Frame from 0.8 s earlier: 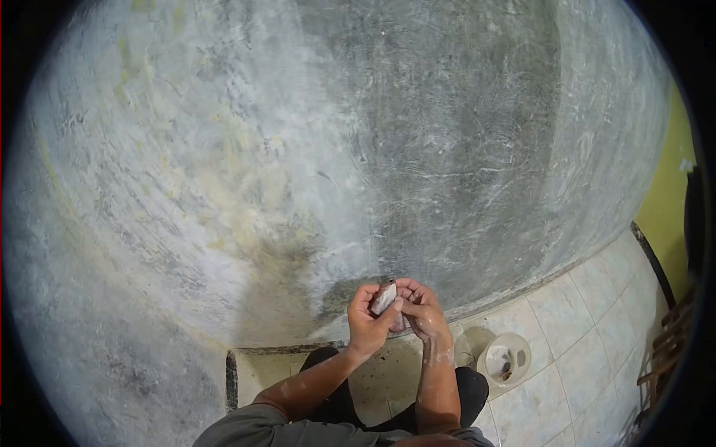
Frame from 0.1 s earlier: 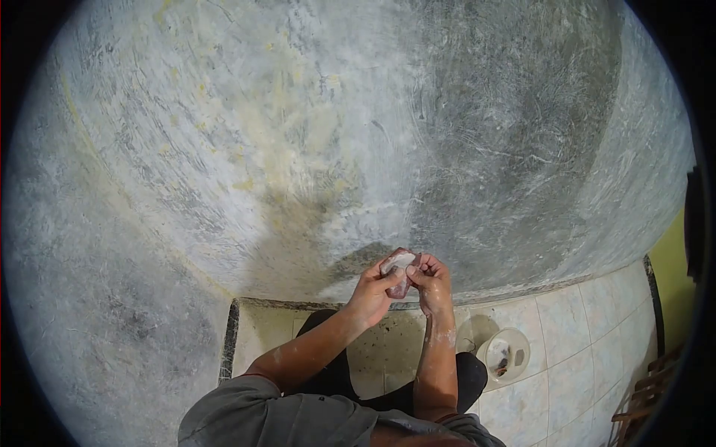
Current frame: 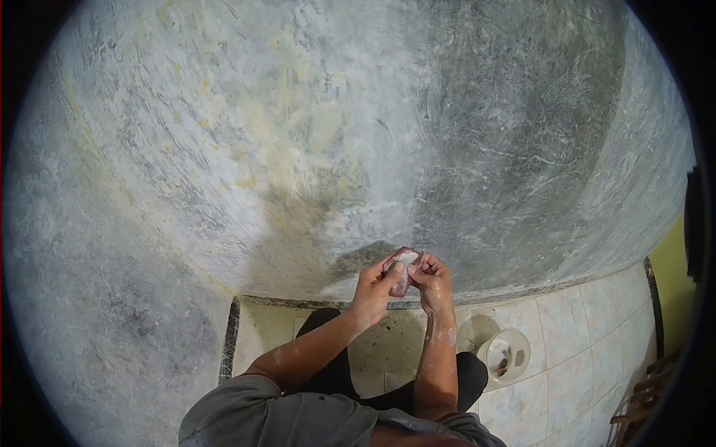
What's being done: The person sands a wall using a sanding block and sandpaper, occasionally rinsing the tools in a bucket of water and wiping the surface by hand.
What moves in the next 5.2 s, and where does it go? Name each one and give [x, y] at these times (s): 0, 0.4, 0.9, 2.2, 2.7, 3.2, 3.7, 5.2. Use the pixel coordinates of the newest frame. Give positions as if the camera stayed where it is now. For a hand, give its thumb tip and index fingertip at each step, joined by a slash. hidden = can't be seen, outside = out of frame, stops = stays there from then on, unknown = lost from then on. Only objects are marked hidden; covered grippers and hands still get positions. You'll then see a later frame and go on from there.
folded reddish-brown sandpaper: [402, 269] [401, 271] [380, 26] [379, 30] [383, 137] [406, 161] [418, 134] hidden
left hand: [401, 267]/[407, 254] [395, 253]/[405, 251] [417, 109]/[415, 41] [402, 140]/[418, 40] [384, 212]/[408, 132] [393, 223]/[431, 155] [411, 199]/[448, 119] outside
right hand: [409, 266]/[415, 264] [414, 267]/[421, 265] [457, 253]/[454, 260] [421, 265]/[425, 271] [415, 269]/[422, 274] [413, 277]/[424, 274] [411, 284]/[423, 278] [414, 296]/[427, 283]

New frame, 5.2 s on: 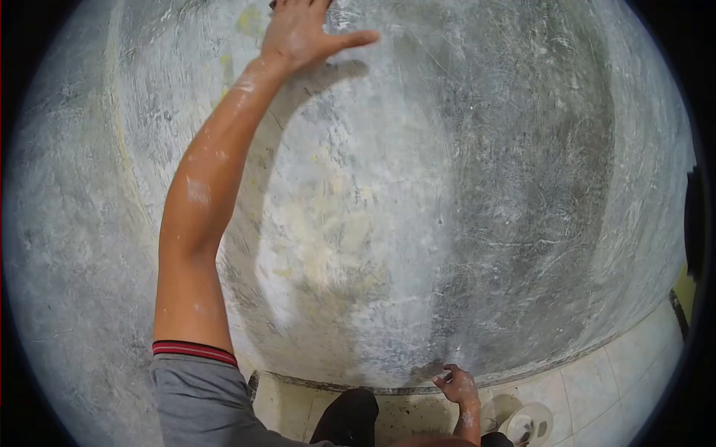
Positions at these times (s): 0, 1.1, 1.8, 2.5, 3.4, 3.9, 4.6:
folded reddish-brown sandpaper: hidden [361, 251] [366, 247] [385, 244] hidden hidden [418, 238]
left hand: [381, 85]/[359, 3] [398, 310]/[385, 245] [415, 296]/[386, 242] [408, 310]/[413, 252] [447, 190]/[431, 108] [429, 108]/[399, 31] [413, 298]/[440, 225]

